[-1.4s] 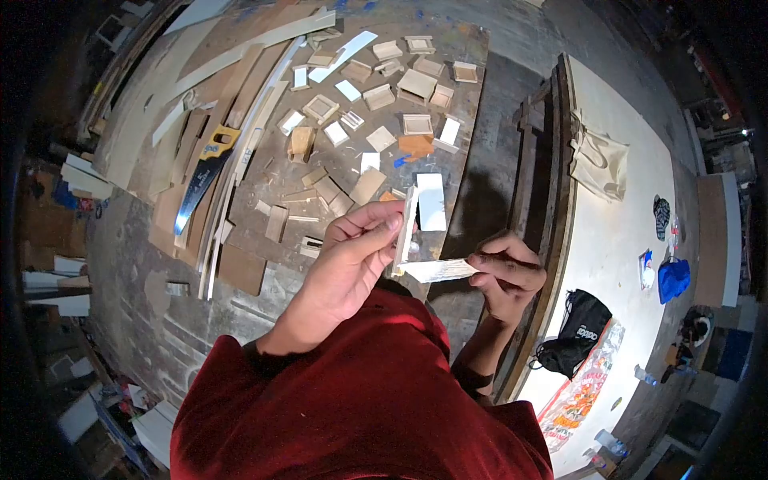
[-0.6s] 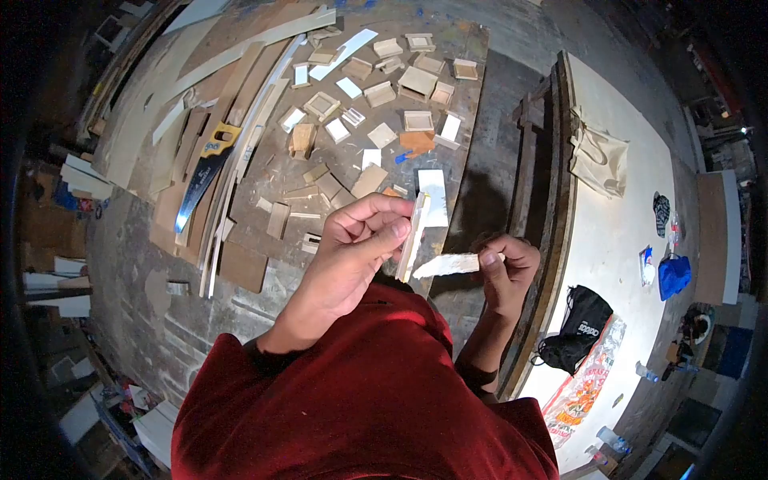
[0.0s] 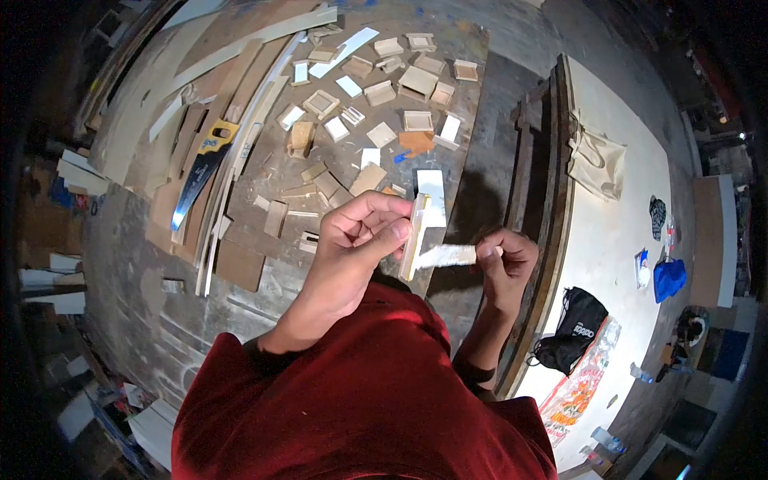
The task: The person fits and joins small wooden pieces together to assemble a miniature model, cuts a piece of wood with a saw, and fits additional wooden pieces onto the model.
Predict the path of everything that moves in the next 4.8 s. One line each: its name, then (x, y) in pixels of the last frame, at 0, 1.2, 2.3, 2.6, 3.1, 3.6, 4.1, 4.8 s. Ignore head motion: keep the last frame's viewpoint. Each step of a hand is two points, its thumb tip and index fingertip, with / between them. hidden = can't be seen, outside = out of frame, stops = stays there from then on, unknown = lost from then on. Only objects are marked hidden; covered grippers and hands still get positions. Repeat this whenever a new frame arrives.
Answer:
small flat plywood piece: (414, 238) (400, 253) (289, 246) (228, 233) (180, 217) (163, 226) (151, 243) (174, 259)
glue-coated wooden spreader stick: (449, 256) (444, 219) (342, 263) (291, 266) (214, 254) (184, 266) (184, 282) (214, 287)
left hand: (405, 225)/(409, 211) (388, 241)/(395, 223) (278, 237)/(285, 223) (217, 223)/(225, 209) (171, 217)/(177, 193) (156, 230)/(159, 205) (145, 245)/(146, 219) (170, 249)/(173, 210)
right hand: (480, 246)/(477, 255) (479, 213)/(475, 227) (366, 247)/(374, 257) (311, 263)/(320, 267) (217, 276)/(228, 251) (194, 273)/(183, 258) (195, 278)/(182, 270) (217, 269)/(233, 275)

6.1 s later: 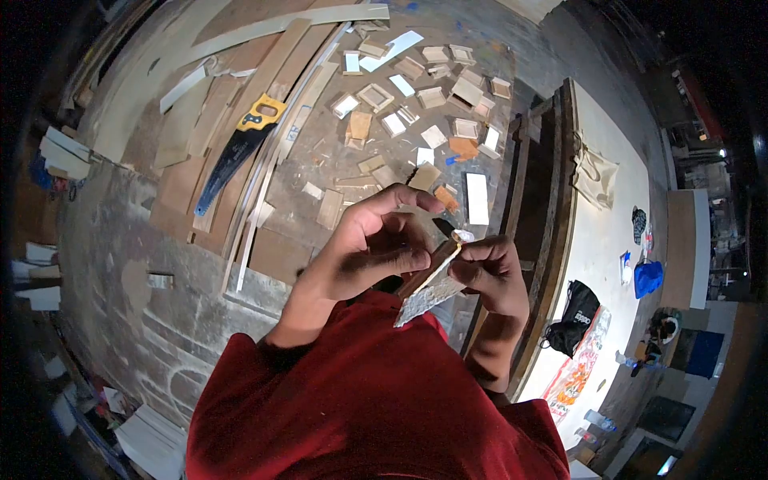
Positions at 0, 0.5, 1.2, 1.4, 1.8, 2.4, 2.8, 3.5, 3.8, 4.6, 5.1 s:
small flat plywood piece: (430, 268) (408, 246) (402, 244) (393, 239) (389, 231) (390, 219) (420, 225) (427, 206) (424, 194) (468, 179) (521, 208)
glue-coated wooden spreader stick: (430, 298) (490, 271) (439, 260) (450, 226) (449, 223) (426, 279) (472, 216) (483, 183) (481, 178) (508, 207) (529, 198)
left hand: (432, 265)/(433, 207) (399, 238)/(403, 187) (383, 231)/(387, 182) (377, 224)/(385, 183) (372, 217)/(378, 181) (375, 205)/(378, 170) (407, 202)/(409, 168) (417, 190)/(421, 156) (416, 175)/(420, 142) (455, 174)/(448, 143) (513, 197)/(517, 180)
right hand: (451, 272)/(471, 282) (490, 281)/(491, 261) (450, 282)/(464, 250) (465, 247)/(477, 225) (462, 242)/(475, 218) (446, 288)/(453, 258) (497, 231)/(502, 212) (501, 195)/(506, 181) (497, 188)/(502, 176) (534, 220)/(526, 208) (553, 203)/(543, 210)

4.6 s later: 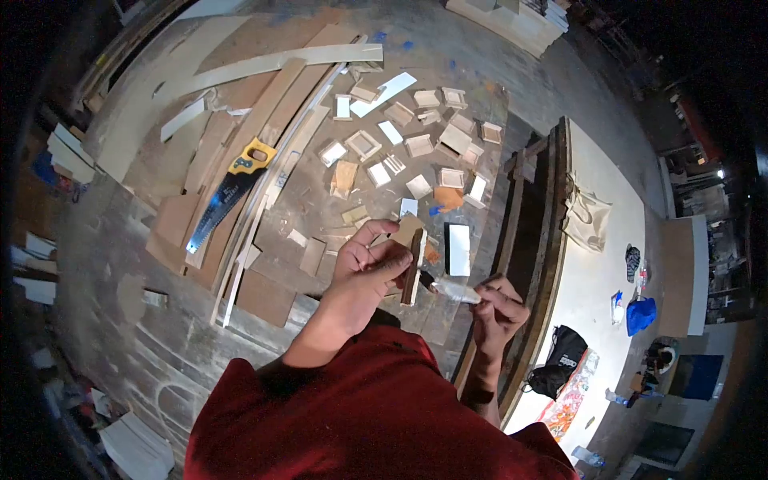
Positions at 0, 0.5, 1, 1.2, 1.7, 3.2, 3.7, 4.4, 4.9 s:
small flat plywood piece: (414, 266) (464, 297) (487, 299) (488, 298) (471, 299) (311, 284) (322, 299) (301, 284) (301, 286)
glue-coated wooden spreader stick: (457, 290) (485, 276) (507, 275) (503, 283) (497, 280) (376, 274) (366, 292) (349, 279) (334, 285)
left hand: (401, 262)/(398, 229) (456, 287)/(463, 269) (482, 290)/(484, 276) (483, 288)/(484, 274) (468, 289)/(474, 275) (302, 271)/(312, 258) (306, 288)/(325, 271) (287, 277)/(299, 255) (283, 277)/(297, 250)
right hand: (480, 305)/(477, 290) (510, 281)/(501, 287) (529, 285)/(523, 280) (517, 295)/(521, 278) (521, 291)/(524, 279) (389, 297)/(394, 279) (383, 311)/(393, 291) (369, 302)/(376, 289) (357, 303)/(363, 290)

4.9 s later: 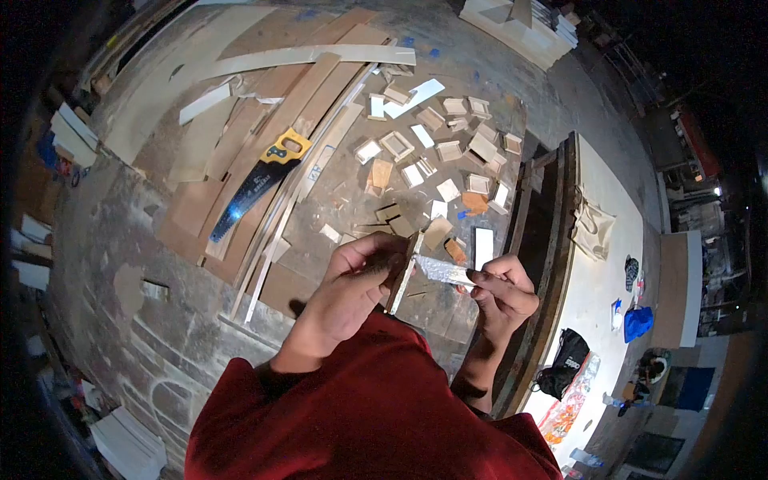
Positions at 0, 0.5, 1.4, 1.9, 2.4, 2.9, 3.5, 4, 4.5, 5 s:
small flat plywood piece: (404, 274) (406, 277) (423, 272) (409, 266) (407, 270) (415, 273) (425, 286) (433, 285) (425, 280) (423, 276)
glue-coated wooden spreader stick: (445, 271) (446, 284) (457, 290) (448, 288) (450, 287) (454, 287) (457, 298) (461, 307) (454, 316) (452, 319)
left hand: (388, 264)/(399, 238) (387, 269)/(400, 243) (410, 263)/(425, 247) (392, 261)/(408, 242) (388, 265)/(404, 244) (401, 269)/(410, 245) (411, 277)/(423, 259) (421, 274)/(432, 264) (414, 268)/(427, 253) (410, 265)/(424, 247)
right hand: (467, 288)/(476, 275) (466, 299)/(477, 287) (479, 304)/(488, 290) (472, 303)/(480, 288) (473, 299)/(481, 286) (470, 301)/(476, 283) (478, 307)/(485, 296) (481, 320)/(489, 309) (476, 325)/(483, 313) (474, 325)/(482, 314)

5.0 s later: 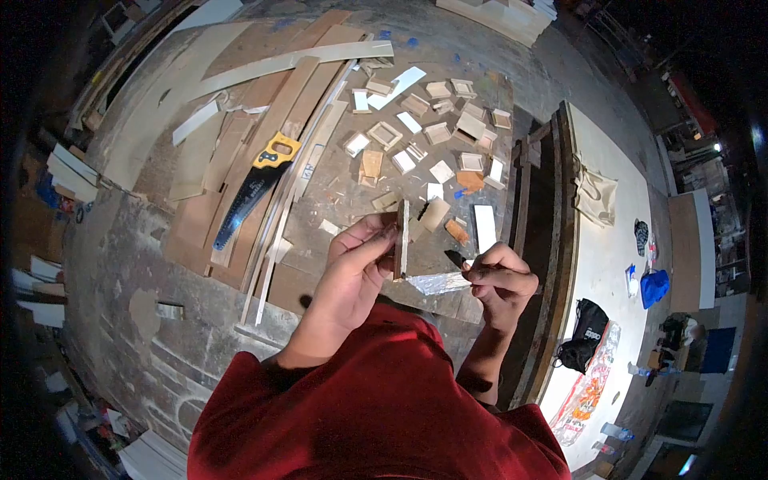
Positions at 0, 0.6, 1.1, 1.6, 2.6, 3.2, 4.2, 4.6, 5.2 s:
small flat plywood piece: (401, 240) (411, 250) (432, 258) (436, 252) (390, 200) (467, 214) (589, 295) (596, 305) (596, 300)
glue-coated wooden spreader stick: (439, 283) (462, 252) (470, 260) (484, 241) (421, 211) (514, 200) (613, 291) (616, 299) (619, 293)
left hand: (386, 230)/(399, 212) (396, 242)/(403, 226) (414, 254)/(427, 227) (418, 246)/(432, 222) (372, 198)/(385, 179) (455, 203)/(464, 190) (589, 287)/(591, 274) (598, 299)/(599, 286) (598, 293)/(598, 281)
right hand: (464, 287)/(470, 274) (484, 268)/(487, 250) (492, 274)/(497, 257) (499, 259)/(506, 247) (448, 222)/(453, 214) (527, 219)/(529, 208) (615, 275)/(610, 279) stops

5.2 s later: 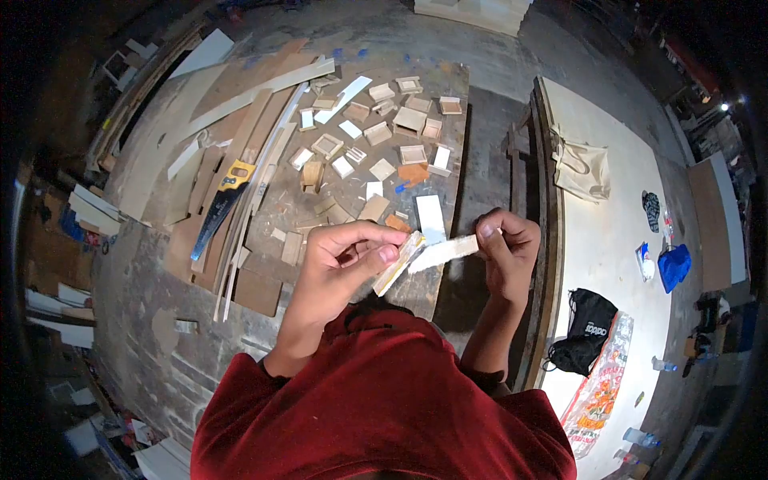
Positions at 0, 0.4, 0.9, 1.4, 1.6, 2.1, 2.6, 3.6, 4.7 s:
small flat plywood piece: (398, 264) (394, 256) (373, 232) (316, 217) (288, 205) (241, 233) (224, 230) (306, 227) (321, 256)
glue-coated wooden spreader stick: (445, 252) (451, 233) (418, 233) (344, 223) (316, 240) (395, 247) (405, 254) (389, 245) (389, 245)
left hand: (393, 252)/(401, 237) (388, 242)/(399, 230) (362, 226)/(374, 213) (304, 211)/(319, 200) (279, 204)/(291, 193) (234, 229)/(241, 223) (218, 225)/(225, 221) (302, 231)/(299, 219) (311, 250)/(312, 248)
right hand: (478, 228)/(473, 236) (483, 222)/(478, 224) (439, 249)/(444, 234) (367, 233)/(368, 215) (336, 242)/(337, 227) (411, 257)/(413, 253) (407, 259)/(417, 257) (314, 233)/(315, 231) (338, 260)/(337, 258)

